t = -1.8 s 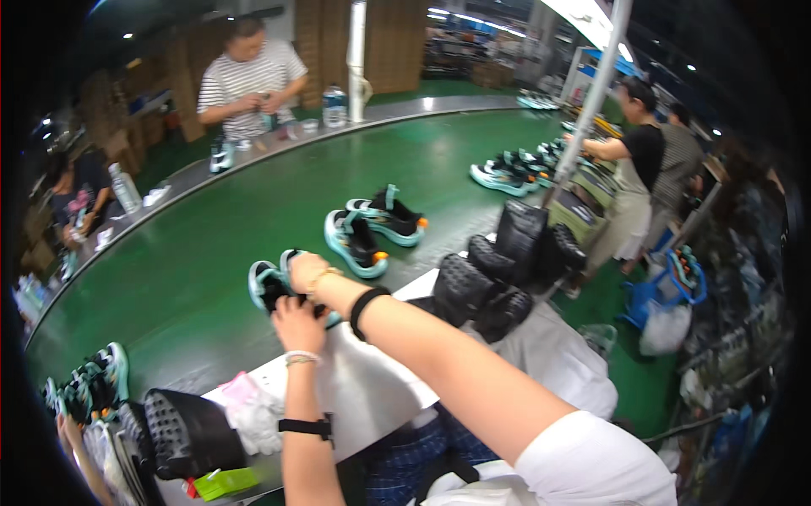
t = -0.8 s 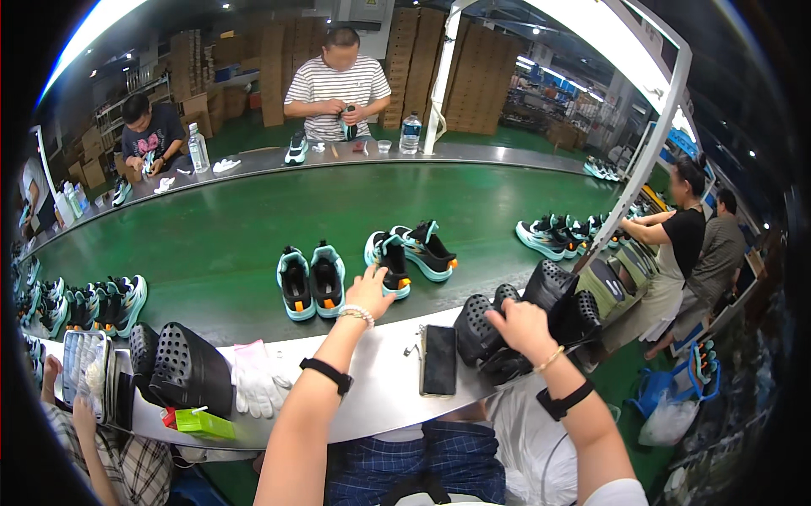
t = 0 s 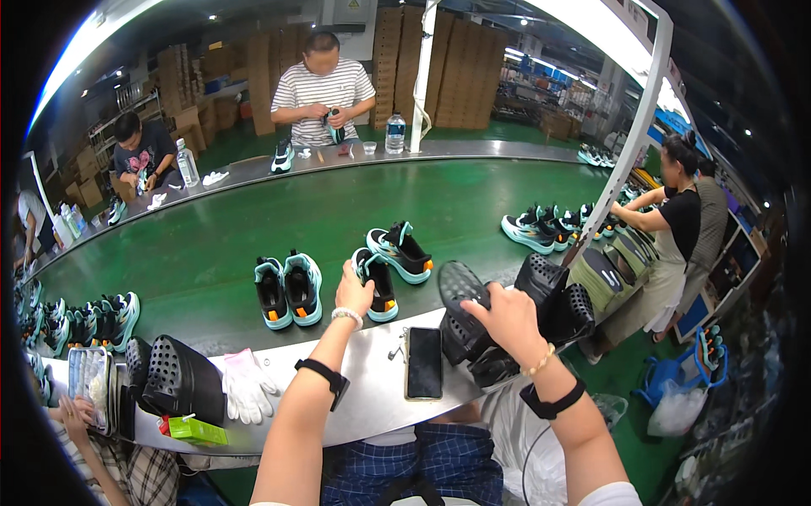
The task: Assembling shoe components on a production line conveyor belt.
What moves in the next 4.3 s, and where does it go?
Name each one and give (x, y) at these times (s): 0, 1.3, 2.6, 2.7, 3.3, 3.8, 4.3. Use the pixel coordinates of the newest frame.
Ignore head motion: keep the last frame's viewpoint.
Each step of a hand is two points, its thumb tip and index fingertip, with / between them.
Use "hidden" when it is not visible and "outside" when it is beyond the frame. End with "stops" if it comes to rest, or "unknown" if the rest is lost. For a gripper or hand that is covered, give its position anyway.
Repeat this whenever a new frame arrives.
black and teal sneaker: (374, 283) (363, 285) (344, 286) (340, 285) (329, 280) (333, 265) (335, 282)
black and teal sneaker: (400, 253) (400, 253) (400, 253) (400, 253) (400, 253) (386, 264) (387, 287)
black perforated shoe insert: hidden (508, 305) (508, 305) (508, 305) (508, 305) (504, 308) (514, 282)
left hand: (368, 284)/(349, 264) (357, 265)/(353, 270) (337, 301)/(326, 280) (328, 297)/(320, 277) (326, 275)/(320, 259) (385, 274)/(376, 258) (374, 315)/(370, 297)
right hand: (460, 306)/(490, 304) (361, 274)/(362, 281) (329, 327)/(342, 315) (326, 328)/(338, 314) (367, 322)/(378, 302) (495, 319)/(511, 307) (507, 309)/(526, 294)

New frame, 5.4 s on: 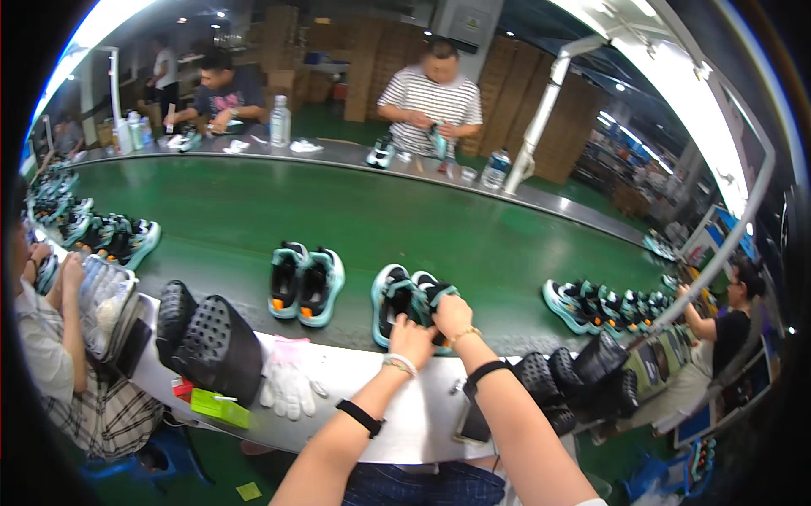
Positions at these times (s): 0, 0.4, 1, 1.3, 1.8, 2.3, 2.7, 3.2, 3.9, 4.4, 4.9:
black and teal sneaker: (393, 304) (385, 304) (391, 300) (403, 305) (431, 331) (431, 331) (431, 331) (431, 331) (431, 331) (431, 331) (381, 300)
black and teal sneaker: (433, 304) (430, 309) (434, 308) (447, 313) (470, 335) stops
left hand: (428, 347)/(428, 334) (435, 339)/(428, 333) (432, 343)/(427, 331) (420, 336)/(419, 324) (415, 358)/(410, 339) (400, 352)/(399, 350) (404, 352)/(403, 352) (402, 353)/(405, 357) (404, 353)/(400, 359) (385, 336)/(370, 313) (373, 316)/(355, 287)
right hand: (433, 312)/(439, 309) (428, 314)/(438, 310) (426, 314)/(433, 312) (459, 298)/(456, 294) (692, 295)/(664, 283) (712, 308)/(687, 297) (720, 320)/(698, 309) (741, 339)/(725, 329) (750, 351)/(738, 344) (755, 366)/(746, 360) (754, 369)/(747, 368)

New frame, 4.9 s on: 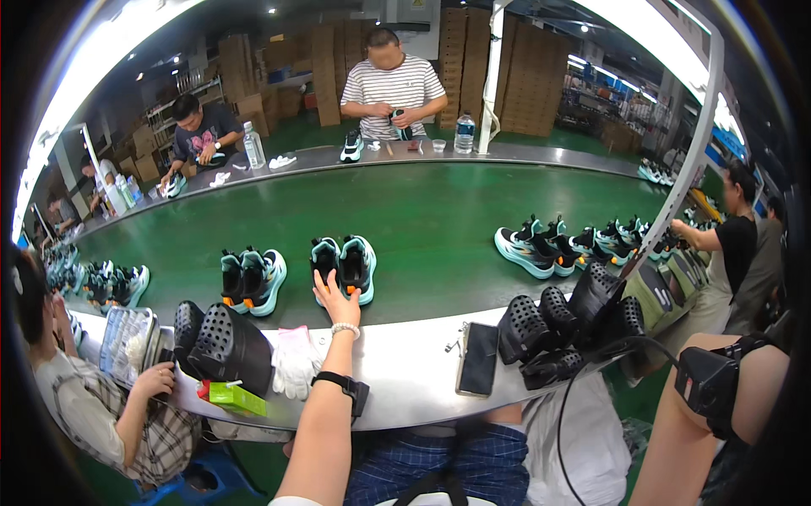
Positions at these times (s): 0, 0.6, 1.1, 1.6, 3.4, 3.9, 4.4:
black and teal sneaker: (326, 267) (265, 275) stops
left hand: (356, 292)/(333, 269) (383, 316)/(367, 294) (381, 330)/(380, 326) (389, 329)/(388, 327) unknown
right hand: (730, 257)/(710, 255) (727, 316)/(712, 316) (641, 344)/(584, 348) outside/(431, 504) (435, 412)/(423, 429) (427, 418)/(413, 438) (532, 380)/(511, 385)

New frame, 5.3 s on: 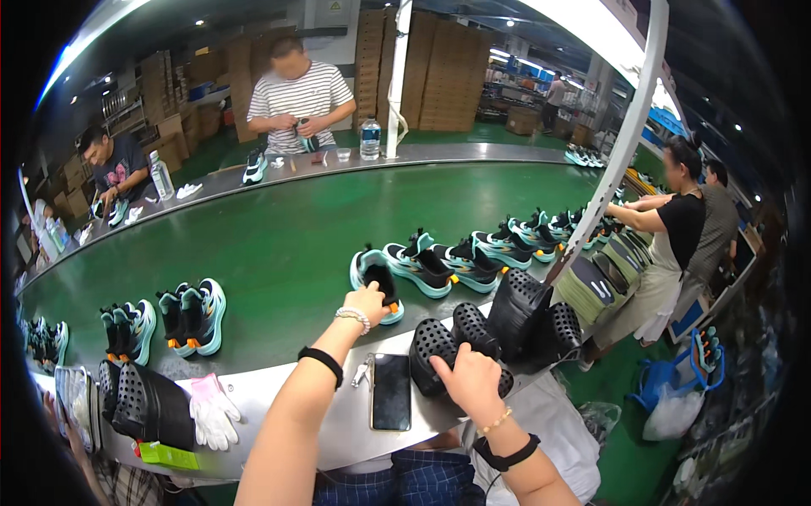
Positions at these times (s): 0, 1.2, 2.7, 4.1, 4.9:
black and teal sneaker: (376, 283) (319, 310) (305, 309) (264, 317) (264, 317)
black and teal sneaker: (419, 266) (419, 266) (419, 266) (377, 272) (324, 311)
black perforated shoe insert: (473, 328) (473, 328) (473, 328) (474, 330) (456, 289)
left hand: (386, 310)/(376, 303) (318, 280)/(316, 294) (315, 313)/(293, 288) (397, 299)/(393, 275) (339, 343)/(326, 326)
right hand: (435, 359)/(462, 360) (320, 300)/(339, 297) (309, 349)/(314, 337) (474, 353)/(491, 331) (460, 326)/(478, 300)

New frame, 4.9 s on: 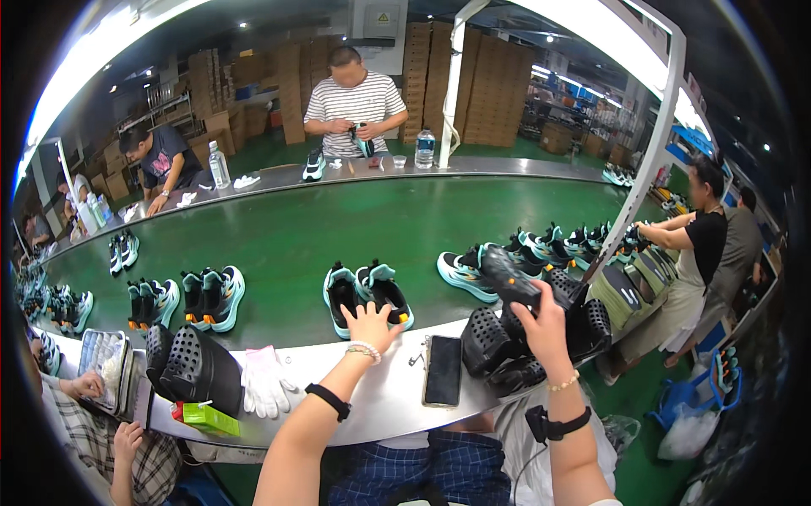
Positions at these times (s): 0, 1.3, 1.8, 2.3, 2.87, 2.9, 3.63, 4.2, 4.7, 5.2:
black and teal sneaker: (385, 296) (358, 288) (356, 293) (351, 288) (333, 280) stops
black and teal sneaker: (469, 275) (469, 275) (469, 275) (469, 275) (469, 275) (453, 272) (405, 293) (396, 294) (386, 297) (378, 294)
black perforated shoe insert: (484, 336) (484, 336) (484, 336) (484, 336) (477, 333) (479, 334) (467, 282) hidden hidden hidden
left hand: (396, 326)/(385, 310) (366, 319)/(360, 310) (355, 323)/(353, 314) (350, 316)/(338, 303) (444, 295)/(449, 274) (449, 296)/(454, 275) (396, 299)/(394, 284) (378, 278)/(374, 282) (375, 284)/(372, 283) (384, 298)/(374, 275)
right hand: (511, 307)/(526, 287) (364, 289)/(368, 290) (353, 290)/(354, 288) (352, 286)/(351, 283) (488, 333)/(508, 335) (485, 335)/(507, 338) (470, 293)/(497, 298) (388, 286)/(406, 282) (385, 286)/(388, 291) (374, 322)/(382, 314)

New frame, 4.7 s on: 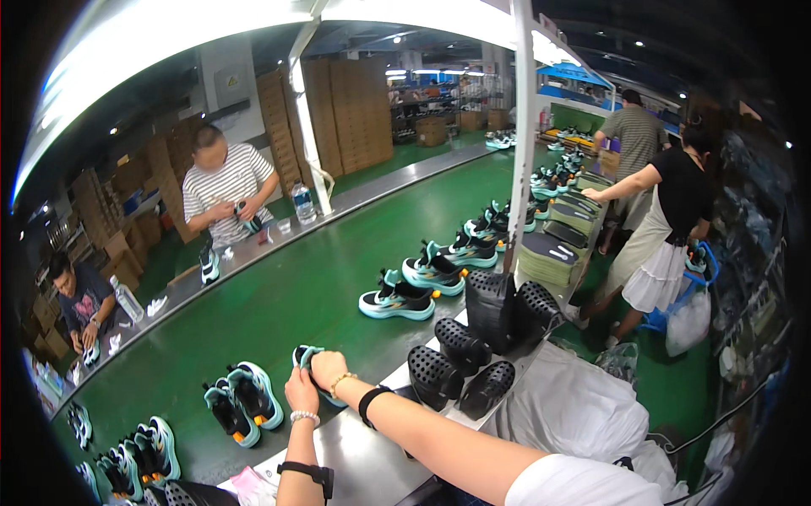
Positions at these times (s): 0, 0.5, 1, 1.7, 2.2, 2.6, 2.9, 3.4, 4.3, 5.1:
black and teal sneaker: (319, 374) (311, 374) (298, 382) (313, 385) (312, 386) (305, 390) (293, 388) (278, 391) stops
black and teal sneaker: (395, 300) (395, 300) (395, 300) (365, 309) (349, 340) (317, 379) (317, 379) (316, 380) (291, 381) (285, 385)
left hand: (303, 368)/(301, 367) (319, 376)/(300, 357) (307, 385)/(285, 370) (311, 385)/(285, 372) (306, 390)/(281, 372) (301, 389)/(280, 379) (278, 378)/(256, 363) (342, 394)/(323, 392) (324, 403)/(305, 393) (310, 403)/(296, 399)
right hand: (313, 364)/(319, 368) (321, 404)/(324, 393) (316, 407)/(317, 402) (356, 311)/(360, 304) (327, 350)/(336, 341) (348, 449)/(325, 426) (449, 356)/(455, 324) (460, 355)/(472, 331) (296, 379)/(300, 367) (291, 381)/(293, 378)

